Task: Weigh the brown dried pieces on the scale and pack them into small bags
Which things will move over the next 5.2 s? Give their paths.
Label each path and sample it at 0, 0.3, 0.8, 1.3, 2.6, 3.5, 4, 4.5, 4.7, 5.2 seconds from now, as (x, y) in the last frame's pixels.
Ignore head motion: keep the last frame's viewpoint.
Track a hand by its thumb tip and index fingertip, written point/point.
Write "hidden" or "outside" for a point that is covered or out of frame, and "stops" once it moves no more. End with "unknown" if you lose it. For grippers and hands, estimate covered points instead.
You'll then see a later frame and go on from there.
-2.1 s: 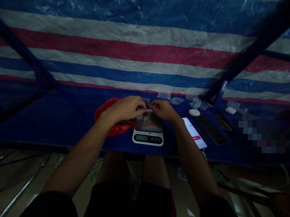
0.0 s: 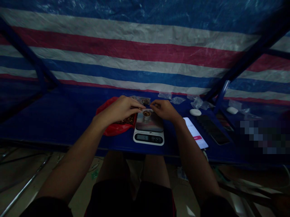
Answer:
small clear plastic cup: (147, 115) (147, 115) (147, 115) (147, 115) (147, 115) (147, 115) (152, 105) (155, 101) stops
small clear zip bag: hidden hidden hidden hidden (134, 101) (135, 103) (143, 102) (148, 102) stops
left hand: (141, 111)/(146, 110) (149, 111)/(155, 109) (149, 113)/(155, 112) (147, 112)/(154, 111) (126, 117)/(129, 117) (131, 102)/(134, 102) (141, 97)/(144, 98) (145, 97)/(148, 99) stops
right hand: (151, 106)/(150, 108) (152, 107)/(150, 108) (152, 107)/(149, 108) (152, 107)/(150, 108) (154, 108)/(148, 107) (148, 120)/(144, 114) (149, 110)/(149, 104) (151, 105)/(151, 99) (151, 105)/(150, 100) (150, 106)/(149, 102)

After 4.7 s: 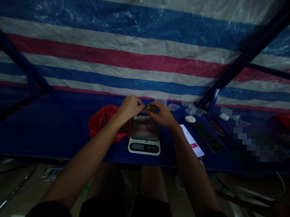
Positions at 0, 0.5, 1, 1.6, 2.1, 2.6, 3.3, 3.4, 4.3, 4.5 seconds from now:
small clear plastic cup: (151, 108) (150, 110) (149, 109) (149, 106) (149, 106) (150, 106) (148, 110) (145, 117) (143, 123) (143, 123)
small clear zip bag: (144, 110) (144, 111) (143, 111) (141, 107) (140, 108) (142, 109) (136, 104) (134, 105) (142, 107) (141, 105)
left hand: (142, 106)/(144, 109) (143, 106)/(143, 108) (142, 106)/(144, 107) (143, 107)/(145, 103) (142, 109)/(143, 102) (143, 107)/(144, 107) (131, 96)/(130, 98) (129, 94)/(128, 97) (147, 106)/(144, 98) (147, 108)/(146, 102)
right hand: (147, 112)/(146, 107) (146, 113)/(145, 109) (145, 112)/(144, 104) (146, 109)/(147, 101) (147, 109)/(147, 101) (148, 107)/(149, 99) (145, 114)/(144, 103) (144, 118)/(142, 110) (150, 103)/(150, 104) (148, 104)/(148, 105)

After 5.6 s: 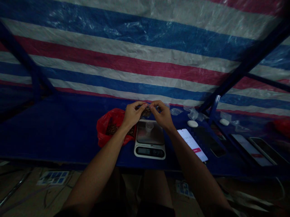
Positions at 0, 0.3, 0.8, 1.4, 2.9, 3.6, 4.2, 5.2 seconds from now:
small clear plastic cup: (149, 127) (149, 127) (149, 127) (133, 117) (118, 129) (126, 125) (150, 127) (149, 129)
small clear zip bag: (147, 111) (148, 111) (148, 106) (142, 106) stops
left hand: (148, 105)/(148, 105) (147, 103)/(148, 105) (142, 98)/(142, 97) (127, 100)/(130, 100) (118, 132)/(118, 131) (116, 132)/(120, 132) (117, 130)/(121, 130) (123, 130)/(127, 129)
right hand: (150, 106)/(150, 108) (150, 105)/(150, 107) (154, 98)/(154, 100) (134, 122)/(135, 123) (120, 132)/(119, 131) (128, 124)/(126, 129) (149, 124)/(144, 124) (150, 116)/(147, 115)

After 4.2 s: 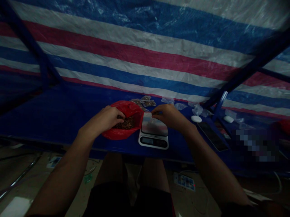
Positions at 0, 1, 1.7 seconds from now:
left hand: (122, 120)/(125, 120) (128, 119)/(132, 120) (154, 116)/(158, 119)
right hand: (154, 115)/(149, 116) (155, 107)/(152, 107) (161, 98)/(158, 101)

